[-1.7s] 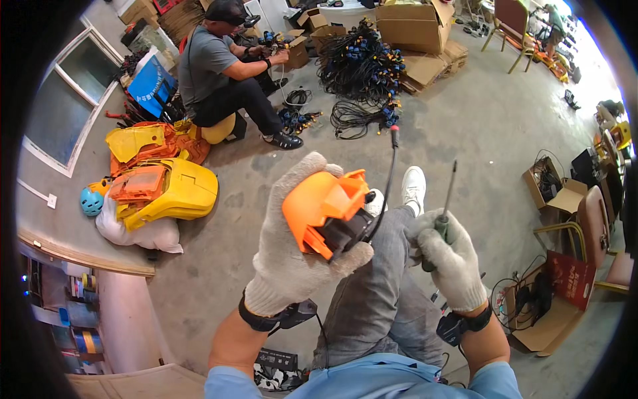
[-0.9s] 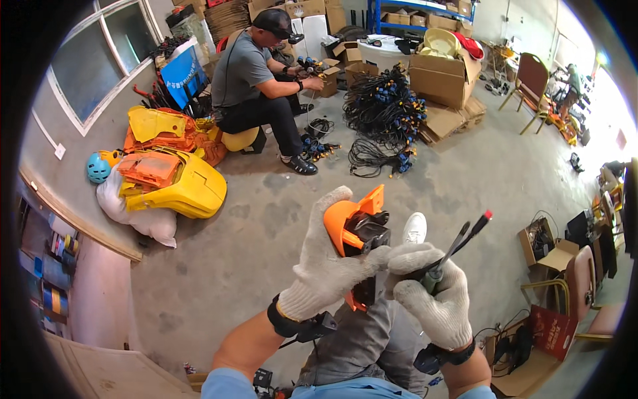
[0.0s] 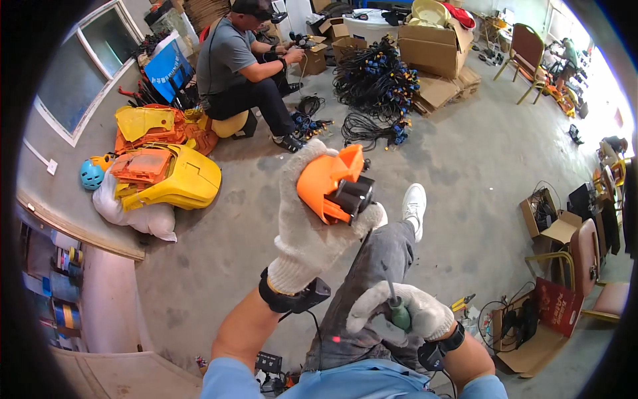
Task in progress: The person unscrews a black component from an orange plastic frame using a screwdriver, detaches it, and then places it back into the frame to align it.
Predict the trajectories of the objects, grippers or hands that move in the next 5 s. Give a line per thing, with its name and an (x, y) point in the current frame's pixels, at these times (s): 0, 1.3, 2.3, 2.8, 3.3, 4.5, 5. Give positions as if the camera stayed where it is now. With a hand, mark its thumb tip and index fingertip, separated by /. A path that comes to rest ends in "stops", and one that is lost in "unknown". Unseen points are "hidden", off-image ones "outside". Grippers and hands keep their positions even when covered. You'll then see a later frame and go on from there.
orange plastic frame with black component: (336, 187) (403, 216) (373, 232) (375, 232) (374, 234) (355, 248) (357, 249)
green-handled screwdriver: (397, 307) (431, 251) (407, 260) (408, 260) (405, 262) (389, 308) (385, 311)
left hand: (378, 217)/(326, 154) (364, 262)/(374, 223) (381, 254)/(382, 221) (378, 259)/(378, 219) (364, 264)/(370, 223) (346, 259)/(348, 240) (354, 256)/(355, 243)
right hand: (419, 319)/(362, 300) (401, 272)/(420, 208) (379, 292)/(394, 224) (381, 290)/(396, 225) (380, 286)/(395, 229) (393, 318)/(385, 302) (389, 321)/(380, 307)

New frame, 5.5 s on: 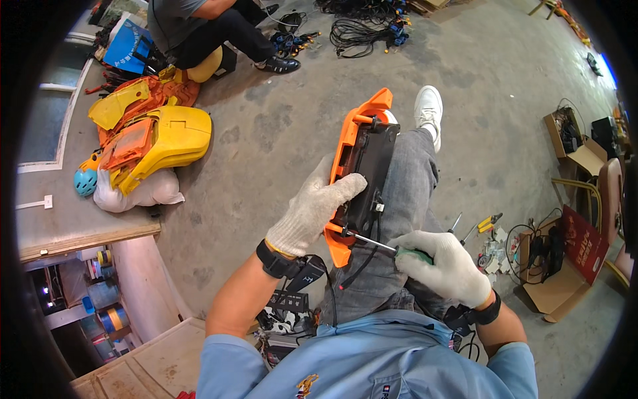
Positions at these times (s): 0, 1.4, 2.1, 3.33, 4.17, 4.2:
green-handled screwdriver: (403, 252) (410, 237) (407, 239) (403, 243) (411, 240) (413, 241)
left hand: (358, 179)/(358, 164) (355, 177)/(359, 167) (355, 177)/(352, 170) (356, 175)/(341, 146) (360, 174)/(342, 141) (362, 173)/(345, 139)
right hand: (401, 261)/(393, 251) (428, 249)/(429, 220) (429, 245)/(424, 228) (426, 253)/(427, 223) (427, 251)/(441, 213) (429, 250)/(445, 210)

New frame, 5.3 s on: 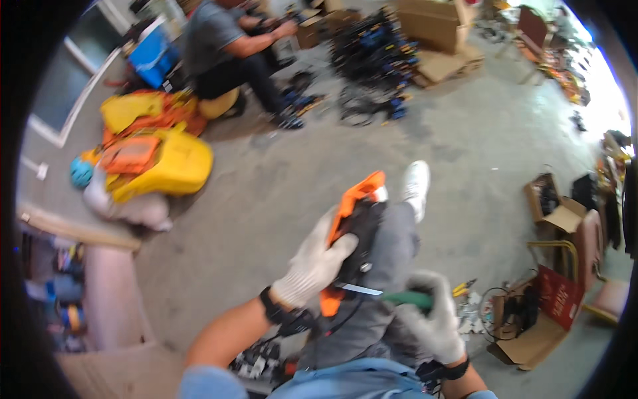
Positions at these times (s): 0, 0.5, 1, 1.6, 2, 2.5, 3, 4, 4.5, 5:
green-handled screwdriver: (391, 296) (386, 295) (384, 294) (415, 285) (436, 269) (391, 238) (390, 243) (398, 253) (373, 300) (370, 300)
left hand: (351, 238)/(341, 206) (342, 237)/(333, 215) (341, 238)/(333, 215) (345, 237)/(331, 211) (343, 237)/(332, 208) (362, 233)/(355, 207) (361, 232)/(346, 210) (365, 233)/(355, 212) (367, 237)/(352, 213) (371, 236)/(354, 213)
right hand: (405, 303)/(415, 278) (399, 308)/(404, 283) (405, 298)/(406, 278) (424, 285)/(414, 281) (414, 277)/(409, 271) (363, 248)/(380, 239) (358, 257)/(380, 243) (375, 263)/(395, 259) (361, 306)/(363, 291) (360, 309)/(360, 292)

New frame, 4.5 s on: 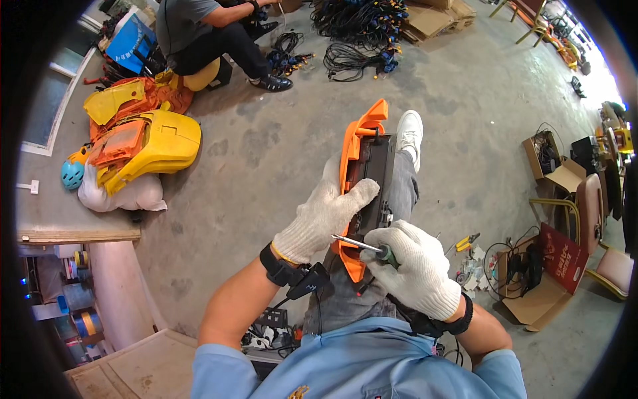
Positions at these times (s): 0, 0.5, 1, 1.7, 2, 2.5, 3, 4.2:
green-handled screwdriver: (383, 252) (380, 253) (361, 259) (352, 261) (351, 252) (348, 252) (356, 258) (353, 258)
left hand: (373, 182)/(355, 160) (377, 182)/(357, 160) (367, 187)/(355, 164) (361, 188)/(352, 162) stops
right hand: (370, 259)/(371, 242) (369, 263)/(369, 244) (362, 268)/(360, 241) (359, 264)/(357, 247) (358, 262)/(356, 242) (354, 264)/(350, 239) (361, 260)/(358, 241) (359, 264)/(352, 243)

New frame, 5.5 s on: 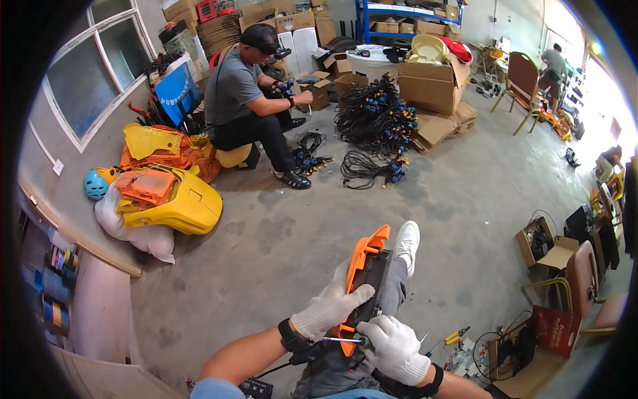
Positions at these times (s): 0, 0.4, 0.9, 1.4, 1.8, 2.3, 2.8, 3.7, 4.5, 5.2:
green-handled screwdriver: (362, 341) (366, 341) (369, 342) (359, 343) (347, 340) stops
left hand: (370, 289)/(356, 262) (369, 288)/(355, 262) (371, 289)/(356, 262) (373, 288)/(361, 271) (359, 289)/(354, 265) stops
right hand: (362, 349)/(358, 329) (367, 346)/(361, 326) (366, 345)/(363, 327) (359, 348)/(357, 326) (352, 343)/(351, 324) stops

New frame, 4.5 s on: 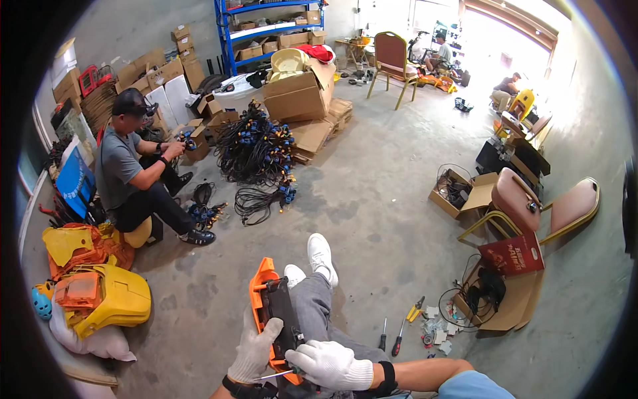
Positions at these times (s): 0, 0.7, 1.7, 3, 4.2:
green-handled screwdriver: (293, 370) (294, 371) (328, 342) (378, 301) (374, 282)
right hand: (303, 370)/(288, 353) (300, 371)/(285, 354) (319, 347)/(316, 333) (369, 306)/(372, 310) (366, 285)/(365, 284)

